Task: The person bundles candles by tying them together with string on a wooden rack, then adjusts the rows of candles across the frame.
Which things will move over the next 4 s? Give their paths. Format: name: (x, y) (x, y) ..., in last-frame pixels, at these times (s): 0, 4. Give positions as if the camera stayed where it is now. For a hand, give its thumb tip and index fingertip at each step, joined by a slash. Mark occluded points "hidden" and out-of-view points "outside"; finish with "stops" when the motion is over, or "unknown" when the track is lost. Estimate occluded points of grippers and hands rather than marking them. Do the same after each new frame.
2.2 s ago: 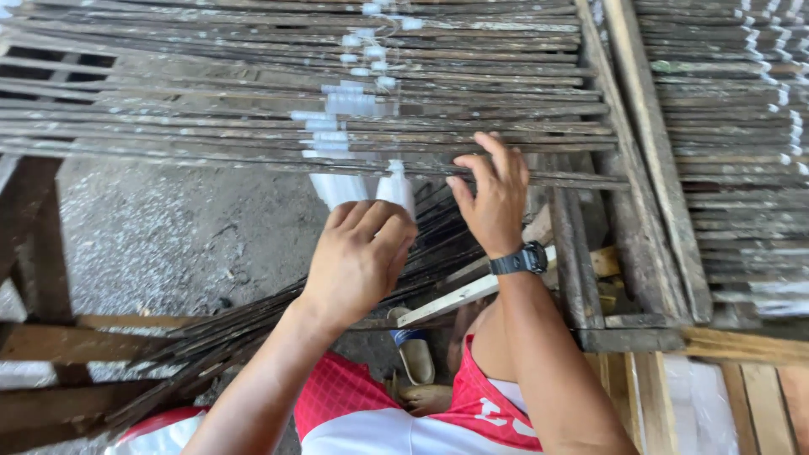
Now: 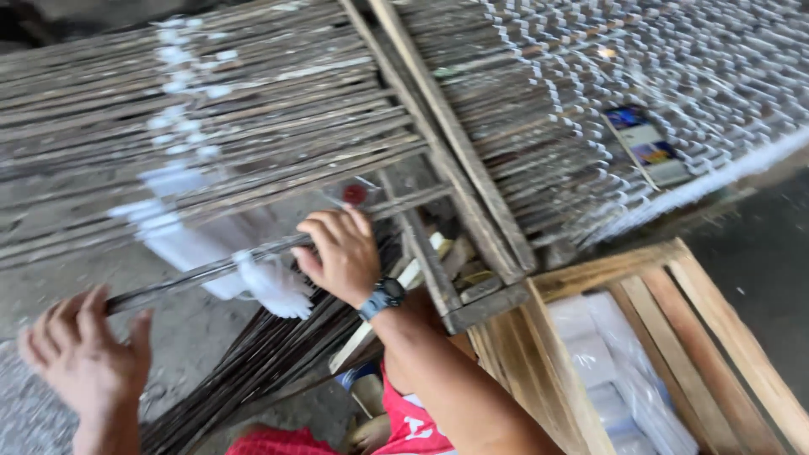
pair of wooden rods with tied white candles: (247, 260) outside
left hand: (148, 309)/(99, 290) (123, 42)/(105, 43)
right hand: (293, 245)/(300, 224) (319, 14)/outside

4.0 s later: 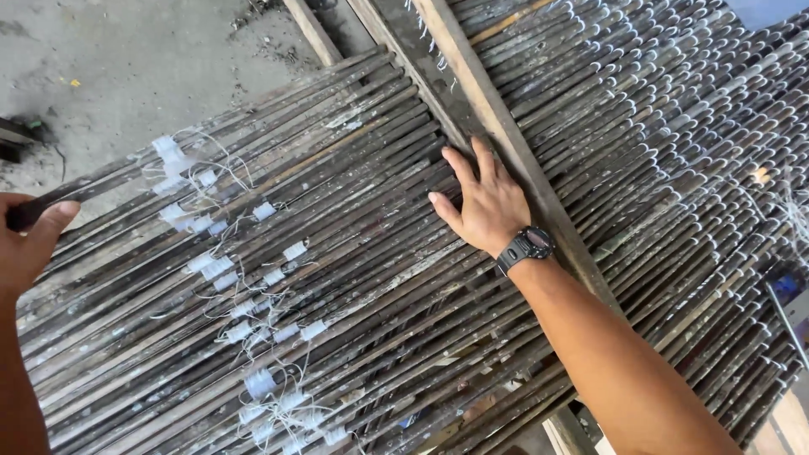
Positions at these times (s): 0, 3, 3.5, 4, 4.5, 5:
pair of wooden rods with tied white candles: (171, 150) hidden hidden (192, 176) stops
right hand: (432, 194)/(447, 149) (487, 424)/(482, 362) (511, 448)/(497, 378) outside/(511, 444) outside outside

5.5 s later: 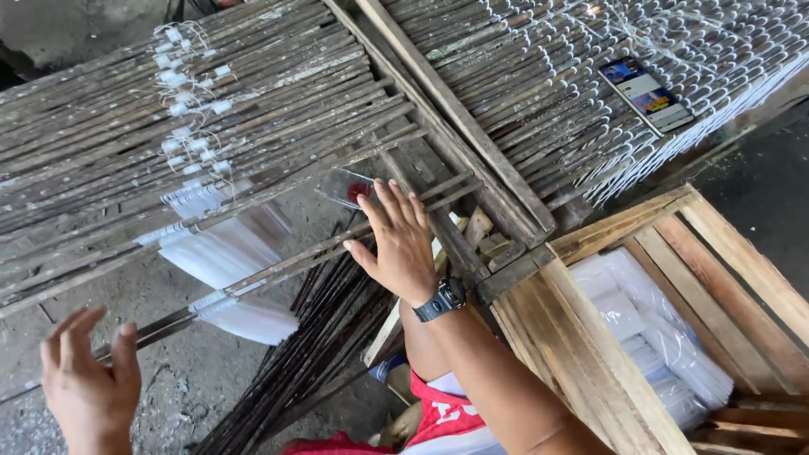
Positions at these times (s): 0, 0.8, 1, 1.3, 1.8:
pair of wooden rods with loose white candles: (164, 236) (171, 240) (170, 248) (180, 246) (185, 256)
left hand: (132, 328)/(99, 310) (140, 278)/(121, 265) (141, 286)/(123, 274) (141, 258)/(120, 239) (151, 250)/(121, 248)
right hand: (346, 243)/(360, 198) (347, 185)/(347, 159) (356, 169)/(353, 162) (359, 156)/(353, 156) (362, 155)/(361, 156)

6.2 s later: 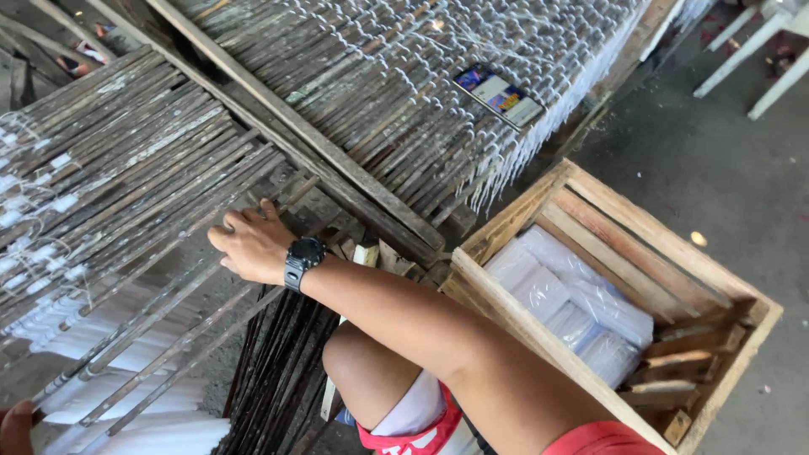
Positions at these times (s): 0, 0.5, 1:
right hand: (226, 260)/(222, 242) (456, 189)/(466, 148) (399, 257)/(406, 214)

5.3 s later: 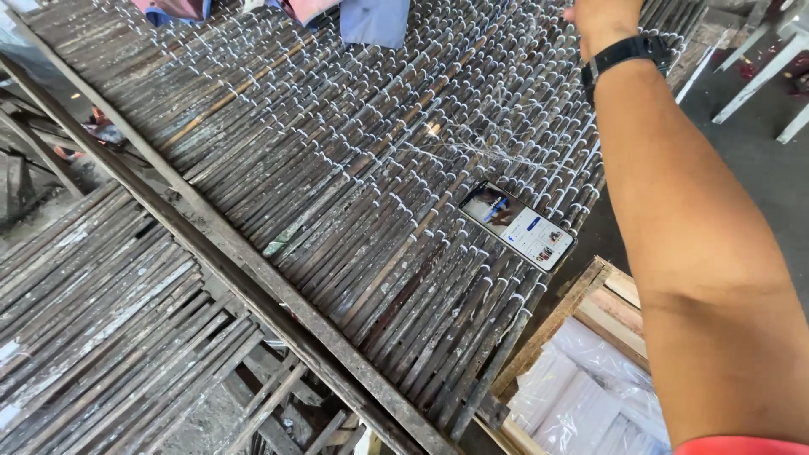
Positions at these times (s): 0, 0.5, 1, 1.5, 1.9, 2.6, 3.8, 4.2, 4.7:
piece of thin white string: hidden hidden hidden hidden (419, 182) hidden outside hidden hidden
right hand: outside (553, 5)/(537, 13) outside (493, 50)/(489, 60) (432, 182)/(428, 177) (460, 147)/(449, 122) outside outside outside

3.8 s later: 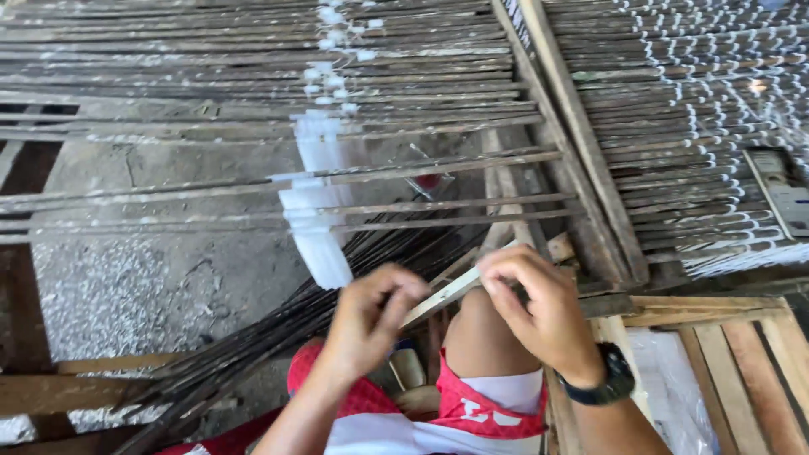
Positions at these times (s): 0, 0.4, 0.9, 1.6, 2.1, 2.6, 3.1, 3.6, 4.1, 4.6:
thin dark wooden rod: (313, 229) (317, 234) (309, 240) (310, 255) (316, 266) (304, 265) (333, 264) (303, 270) (297, 272) (294, 272)
wooden rod with hanging white candles: (310, 212) (310, 212) (310, 229) (317, 229) (318, 224) (309, 222) stops
bunch of white candles: (325, 260) (325, 260) (335, 263) (333, 275) (340, 290) (376, 288) (412, 287) (354, 289) (403, 279) (354, 301)
left hand: (413, 288)/(426, 296) (197, 215)/(199, 220) (234, 207)/(231, 210) (253, 215)/(249, 213) (231, 233)/(235, 232) (253, 242)/(245, 242) (255, 241)/(250, 241) (248, 241)/(245, 248) (246, 243)/(242, 250) (236, 241)/(237, 245)
right hand: (492, 276)/(487, 284) (418, 236)/(426, 198) (438, 239)/(448, 226) (437, 248)/(454, 243) (440, 253)/(457, 248) (296, 273)/(293, 265) (426, 248)/(427, 246) (386, 260)/(407, 262) (401, 258)/(407, 265) (405, 259)/(409, 262)

